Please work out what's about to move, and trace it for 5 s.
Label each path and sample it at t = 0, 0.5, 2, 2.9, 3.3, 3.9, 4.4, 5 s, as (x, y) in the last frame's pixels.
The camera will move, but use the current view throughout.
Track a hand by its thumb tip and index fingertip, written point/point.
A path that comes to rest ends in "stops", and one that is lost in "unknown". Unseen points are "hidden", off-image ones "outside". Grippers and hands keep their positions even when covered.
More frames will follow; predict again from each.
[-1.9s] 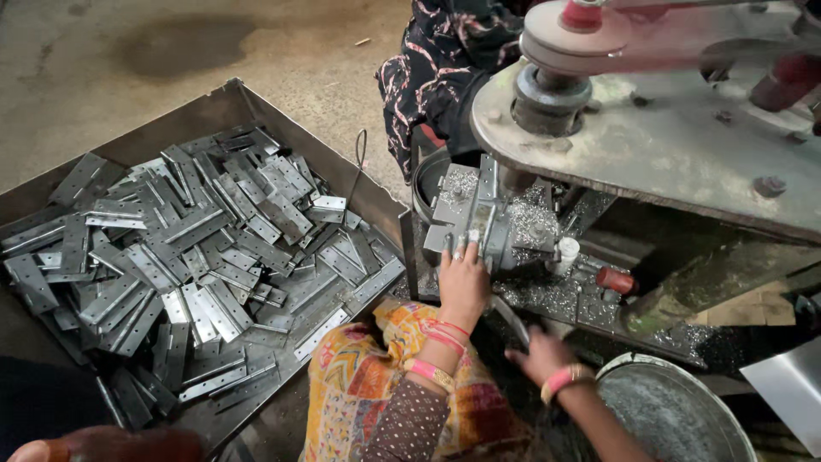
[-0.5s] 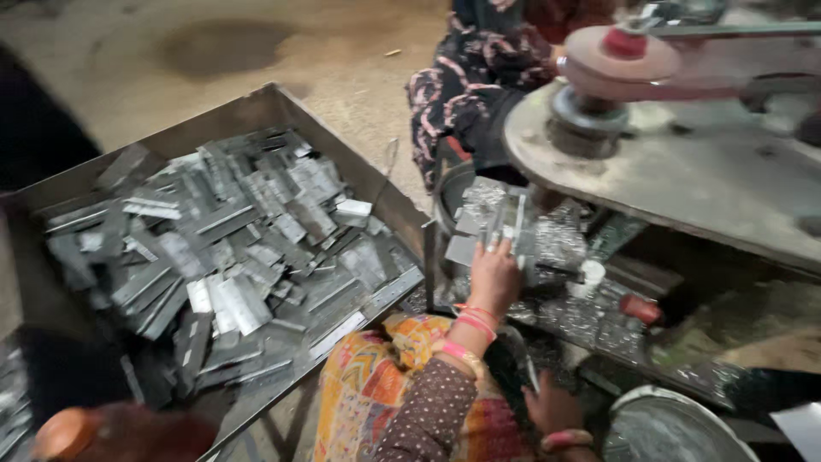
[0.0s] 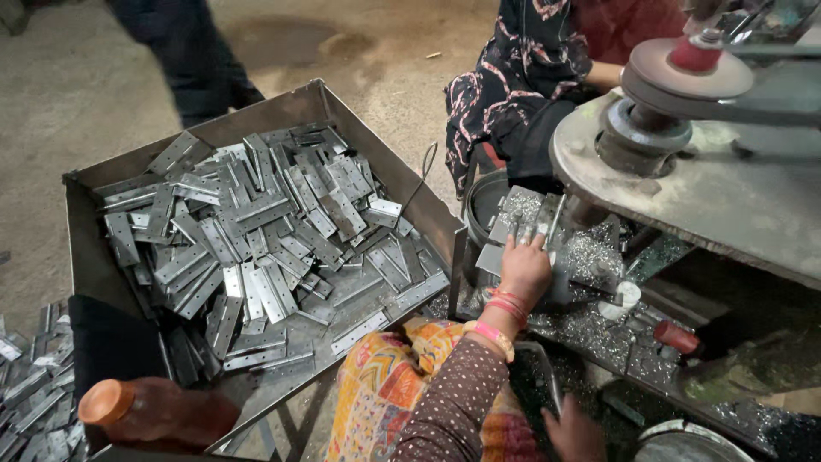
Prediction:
bent steel lever handle: (545, 366) (548, 351) (544, 363) (548, 346) (544, 354) (547, 358) (541, 366) (562, 350)
steel hinge: (544, 228) (533, 262) (534, 259) (536, 246) (539, 238) (540, 232) (543, 222) (547, 221)
left hand: (544, 259)/(541, 261) (540, 312)/(536, 305) (539, 296)/(531, 284) (532, 281)/(529, 277) (529, 295)/(523, 285) (536, 286)/(533, 283) (535, 265)/(533, 267) (454, 348)/(459, 323)
right hand: (541, 396)/(567, 383) (537, 385)/(566, 380) (537, 395)/(554, 392) (537, 386)/(565, 376) (536, 397)/(563, 388) (535, 397)/(563, 386) (532, 398)/(554, 392) (598, 316)/(608, 308)

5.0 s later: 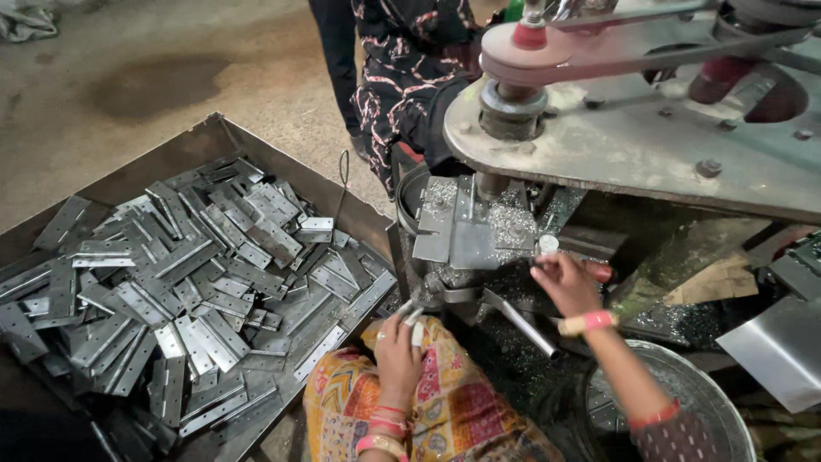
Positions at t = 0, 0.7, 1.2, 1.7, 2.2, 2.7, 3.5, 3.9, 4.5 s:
left hand: (415, 340)/(413, 316) (416, 344)/(410, 327) stops
right hand: (531, 273)/(538, 264) (503, 224)/(511, 206) (497, 217)/(501, 200) (528, 222)/(530, 215) (524, 223)/(520, 225) (534, 235)/(524, 219) (506, 197)/(510, 194) (509, 197)/(510, 197) (518, 214)/(511, 216)

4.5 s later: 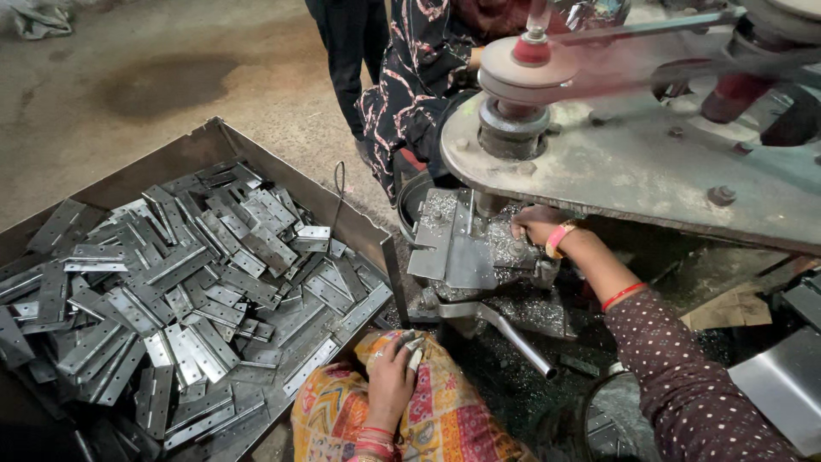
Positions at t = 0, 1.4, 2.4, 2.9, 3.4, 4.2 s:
right hand: (520, 227)/(513, 229) (538, 243)/(533, 238) (539, 263)/(523, 257) (535, 267)/(521, 267) (545, 267)/(527, 263) (562, 256)/(534, 236)

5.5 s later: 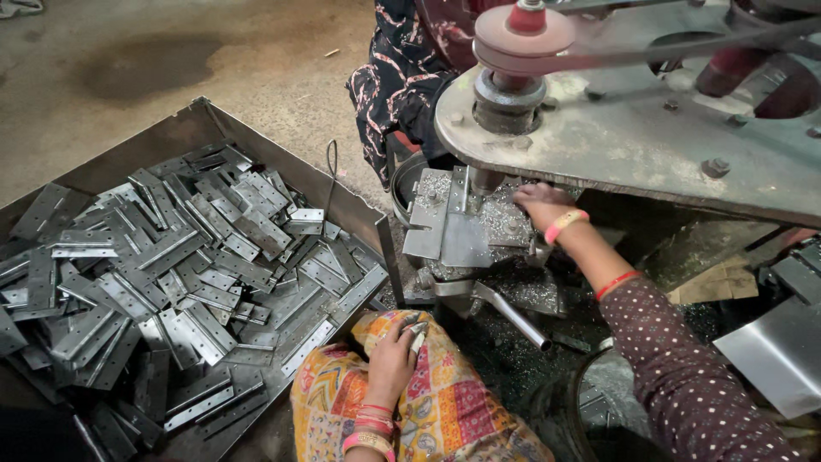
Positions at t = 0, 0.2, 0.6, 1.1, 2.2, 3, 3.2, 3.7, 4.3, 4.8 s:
bent steel lever handle: (502, 305) (502, 305) (502, 305) (502, 305) (518, 292) (496, 299) (492, 299) (492, 300) (492, 315) (492, 305)
steel hinge: (208, 332) (208, 332) (208, 332) (208, 332) (224, 331) (231, 339) (304, 300) (462, 239) (456, 230) (455, 227)
left hand: (412, 348)/(411, 328) (412, 347)/(411, 327) (413, 347)/(411, 328) (415, 342)/(413, 324) (250, 317)/(228, 319) (247, 359)/(227, 359) (308, 325)/(298, 317) (472, 275)/(467, 263) (461, 262)/(457, 257) (463, 259)/(459, 254)
right hand: (537, 204)/(519, 202) (550, 211)/(533, 203) (521, 211)/(495, 186) (543, 213)/(549, 196) (535, 301)/(541, 277) (507, 328)/(521, 305) (495, 324)/(511, 303) (486, 323)/(505, 300) (498, 342)/(511, 327) (507, 333)/(514, 320)

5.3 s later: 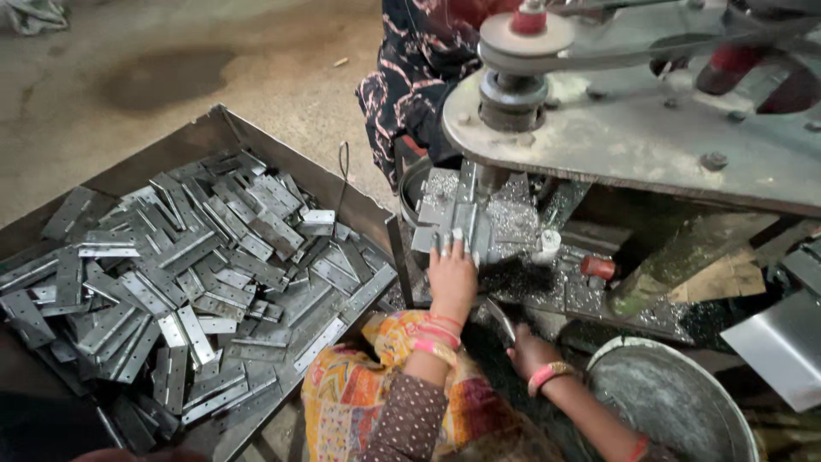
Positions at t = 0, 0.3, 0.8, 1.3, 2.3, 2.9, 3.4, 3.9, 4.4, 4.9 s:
steel hinge: (464, 223) (466, 214) (467, 216) (466, 210) (466, 199) (465, 198) (482, 257) (459, 225) (467, 235) (467, 221)
left hand: (468, 259)/(464, 256) (469, 246)/(465, 241) (467, 250)/(462, 249) (469, 249)/(464, 248) (468, 233)/(467, 233) (466, 226)/(465, 230) (476, 290)/(472, 275) (480, 245)/(478, 237) (480, 265)/(469, 253) (466, 251)/(460, 241)
right hand: (508, 342)/(520, 334) (507, 344)/(520, 333) (506, 337)/(521, 325) (503, 357)/(521, 330) (504, 365)/(522, 348) (498, 363)/(515, 343) (515, 310)/(537, 293) (518, 309)/(541, 290) (517, 312)/(536, 293) (500, 360)/(517, 336)

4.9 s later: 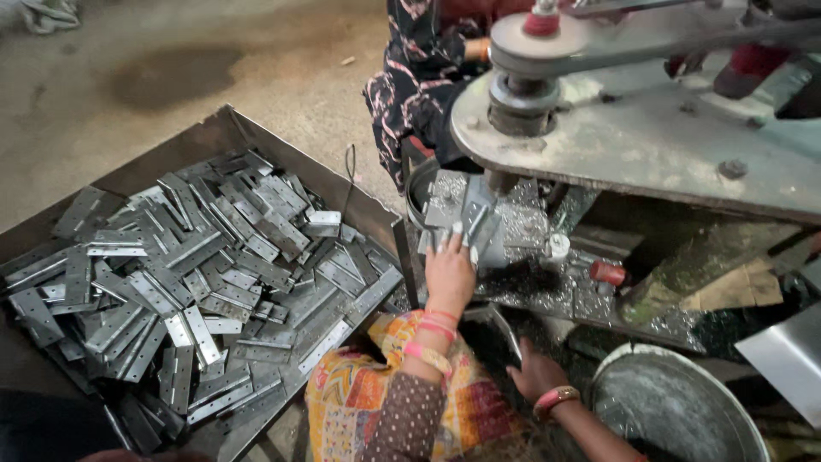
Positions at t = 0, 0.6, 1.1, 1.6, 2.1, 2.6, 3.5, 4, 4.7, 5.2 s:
bent steel lever handle: (504, 326) (507, 330) (504, 332) (505, 331) (538, 319) (546, 307) (554, 317) (514, 312) (511, 310) (512, 303)
steel hinge: (473, 225) (475, 216) (477, 207) (475, 197) (485, 195) (474, 191) stops
steel hinge: hidden hidden hidden hidden hidden hidden (249, 304) (415, 263) (474, 235) (474, 235)
left hand: (473, 254)/(467, 244) (478, 259)/(473, 255) (485, 250)/(481, 249) (476, 233)/(475, 236) (495, 222)/(492, 217) (437, 242)/(424, 221) (271, 323)/(270, 320) (406, 298)/(407, 283) (409, 292)/(454, 269) (363, 323)/(421, 281)
right hand: (506, 365)/(523, 341) (506, 366)/(521, 351) (509, 366)/(526, 356) (507, 362)/(527, 347) (517, 345)/(541, 325) (519, 326)/(544, 314) (549, 342)/(575, 333) (515, 343)/(534, 321) (513, 345)/(536, 332) (515, 338)/(539, 324)

